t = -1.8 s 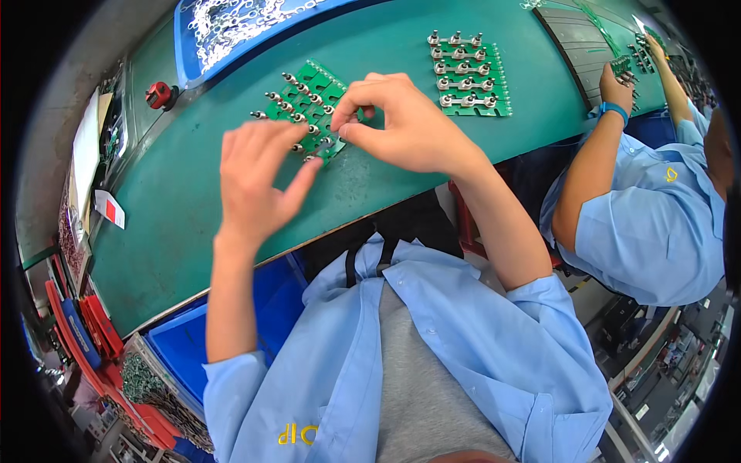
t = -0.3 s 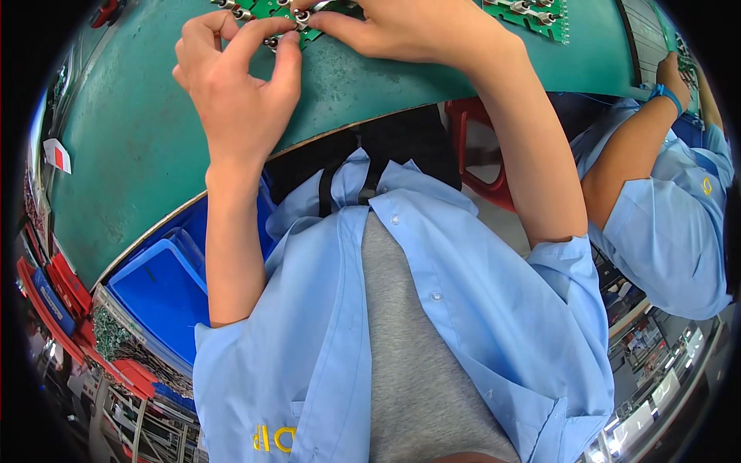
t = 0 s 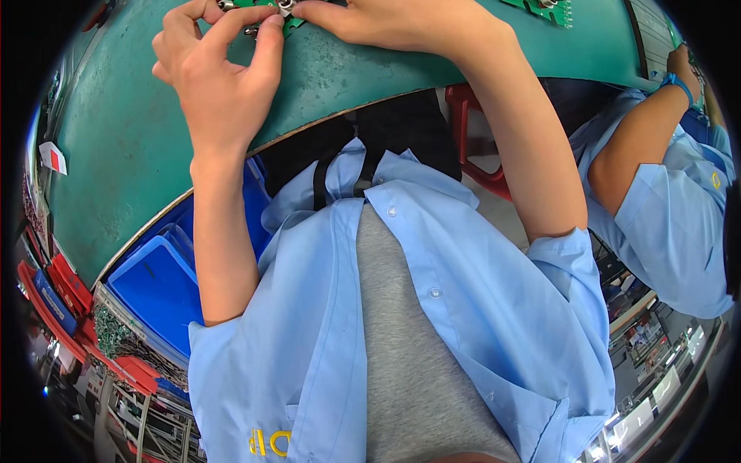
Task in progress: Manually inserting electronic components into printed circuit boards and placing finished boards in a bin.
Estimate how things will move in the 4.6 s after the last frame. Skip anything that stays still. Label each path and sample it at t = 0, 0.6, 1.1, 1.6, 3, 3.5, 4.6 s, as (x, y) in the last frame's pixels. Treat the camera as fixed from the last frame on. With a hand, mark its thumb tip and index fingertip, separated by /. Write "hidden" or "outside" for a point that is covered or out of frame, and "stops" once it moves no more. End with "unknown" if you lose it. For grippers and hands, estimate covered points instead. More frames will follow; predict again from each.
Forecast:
three-hole metal strip: (286, 7) (289, 1) (314, 5) (286, 19) stops
three-hole metal strip: hidden hidden hidden hidden hidden outside (278, 1)
left hand: (273, 24)/(261, 17) (273, 19)/(260, 12) (265, 36)/(265, 26) (267, 46)/(261, 32) (229, 5)/outside (234, 7)/outside (250, 34)/(247, 9)
right hand: (282, 26)/(275, 32) outside (346, 3)/outside unknown

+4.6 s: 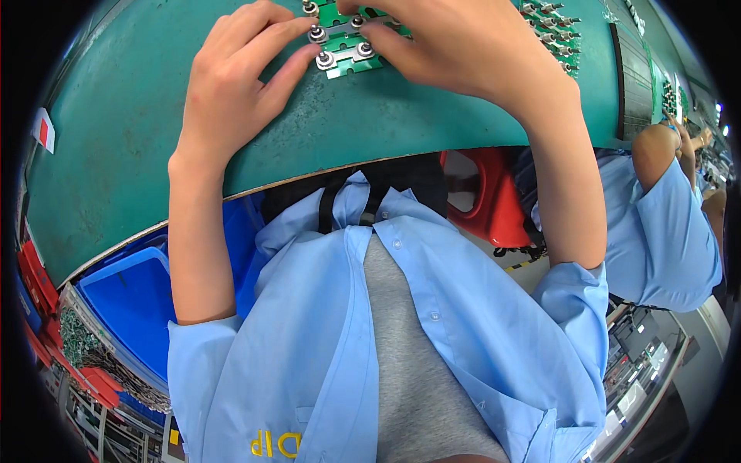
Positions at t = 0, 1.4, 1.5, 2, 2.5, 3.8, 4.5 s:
three-hole metal strip: (351, 27) (351, 26) (352, 25) (354, 25) (362, 21) (367, 18) (367, 18)
left hand: (319, 51)/(329, 26) (283, 59)/(278, 54) (288, 56)/(284, 48) (328, 69)/(339, 37) (336, 62)/(349, 29) (233, 56)/(228, 14) (231, 64)/(230, 34)
right hand: (370, 51)/(378, 53) (371, 44)/(381, 50) (372, 44)/(382, 51) (368, 39)/(370, 43) (419, 25)/(407, 16) outside outside

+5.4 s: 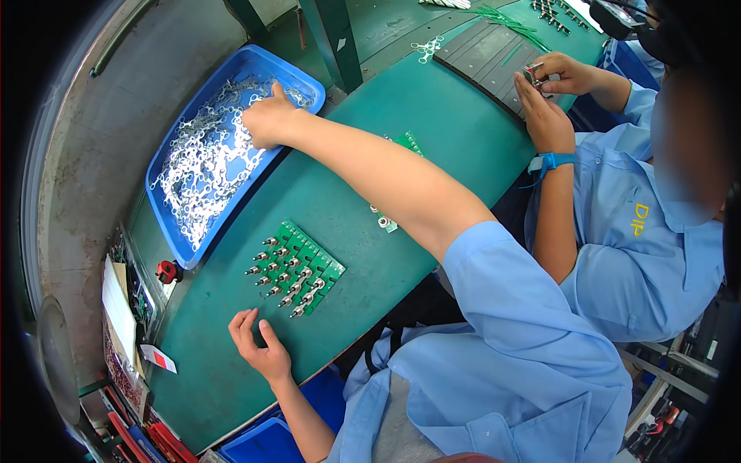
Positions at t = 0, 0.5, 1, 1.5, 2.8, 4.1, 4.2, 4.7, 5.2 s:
three-hole metal strip: hidden (240, 121) (217, 246) (255, 294) (279, 285) (283, 282) (283, 282) (281, 281) (294, 263)
left hand: (265, 323)/(258, 313) (265, 322)/(259, 311) (223, 286)/(212, 262) (255, 297)/(250, 286) (281, 291)/(273, 281) (282, 288)/(275, 279) (277, 290)/(275, 280) (272, 305)/(283, 281) (271, 312)/(279, 286)
right hand: (263, 135)/(265, 135) (248, 125)/(248, 120) (244, 217)/(235, 218) (273, 280)/(261, 279) (287, 269)/(292, 265) (306, 262)/(313, 264) (297, 265)/(302, 265) (293, 270)/(296, 270) (286, 263)/(286, 260)

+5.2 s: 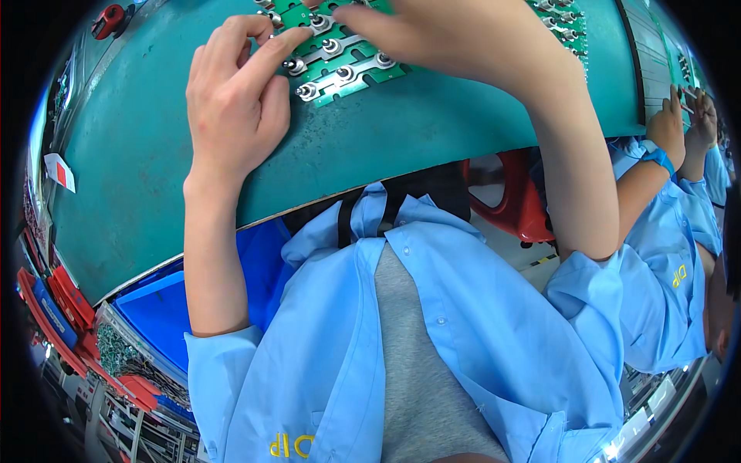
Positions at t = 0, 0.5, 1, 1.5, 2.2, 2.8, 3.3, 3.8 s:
three-hole metal strip: (320, 25) (298, 31) stops
three-hole metal strip: hidden hidden hidden hidden outside (276, 0) (283, 13) (282, 14)
left hand: (231, 98)/(269, 55) (257, 81)/(286, 44) (268, 93)/(289, 51) (264, 95)/(284, 51) unknown
right hand: (289, 34)/(290, 32) (311, 14)/(303, 12) outside unknown

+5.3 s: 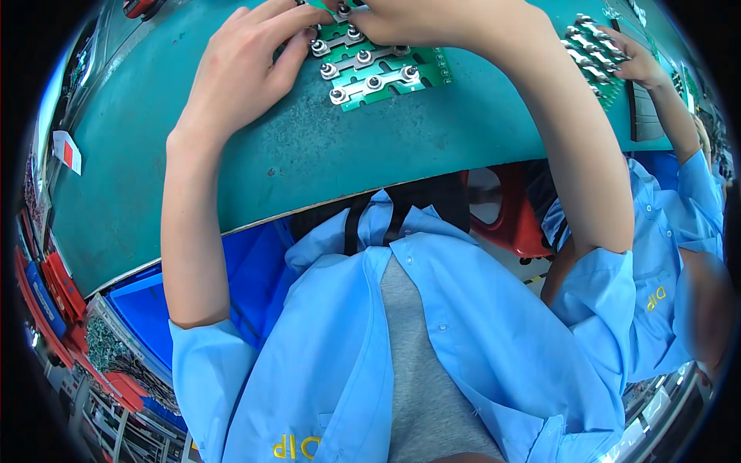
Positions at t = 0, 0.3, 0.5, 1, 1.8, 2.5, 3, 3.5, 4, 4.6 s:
left hand: (280, 57)/(285, 43) (279, 49)/(301, 27) (290, 39)/(314, 19) (305, 42)/(329, 19) (298, 49)/(334, 18) (253, 89)/(265, 40) (240, 113)/(247, 76) (246, 112)/(255, 82) (240, 105)/(248, 71) (303, 2)/outside
right hand: (330, 10)/(325, 12) (417, 142)/(406, 136) (477, 104)/(465, 99) (388, 18)/(380, 20) outside outside outside outside outside outside

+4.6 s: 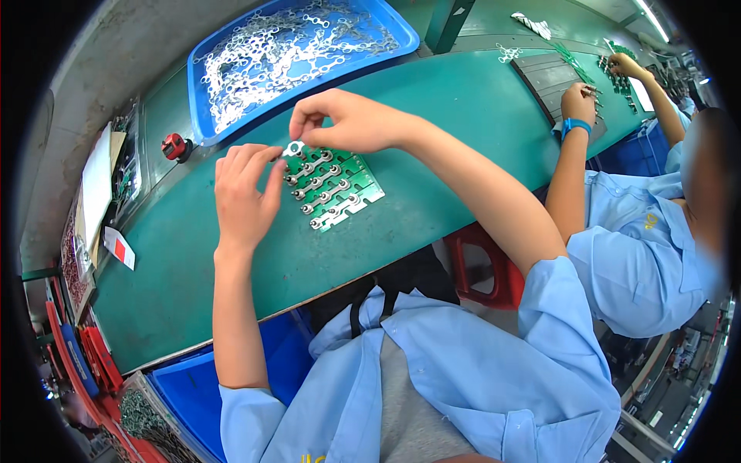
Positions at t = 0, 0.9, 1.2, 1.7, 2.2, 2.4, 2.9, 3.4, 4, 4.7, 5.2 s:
green circuit board with potentiometers: (332, 183) (332, 183) (332, 183) (332, 183) (332, 183) (332, 183) (332, 183) (332, 183) (332, 183) (330, 184) (421, 127)
left hand: (282, 165)/(281, 152) (285, 172)/(285, 168) (291, 169)/(290, 164) (278, 166)/(284, 156) (291, 190)/(293, 171) (295, 187)/(293, 167) (296, 188)/(300, 170) (292, 183)/(295, 166) (292, 183)/(296, 165) (259, 200)/(264, 186) (258, 256)/(260, 242)
right hand: (311, 141)/(302, 141) (325, 143)/(316, 150) (319, 145)/(310, 150) (317, 153)/(313, 156) (310, 162)/(309, 163) (299, 159)/(299, 158) (306, 160)/(306, 159) (317, 139)/(317, 140) (336, 141)/(323, 139) (355, 164)/(370, 164) (448, 114)/(458, 122)

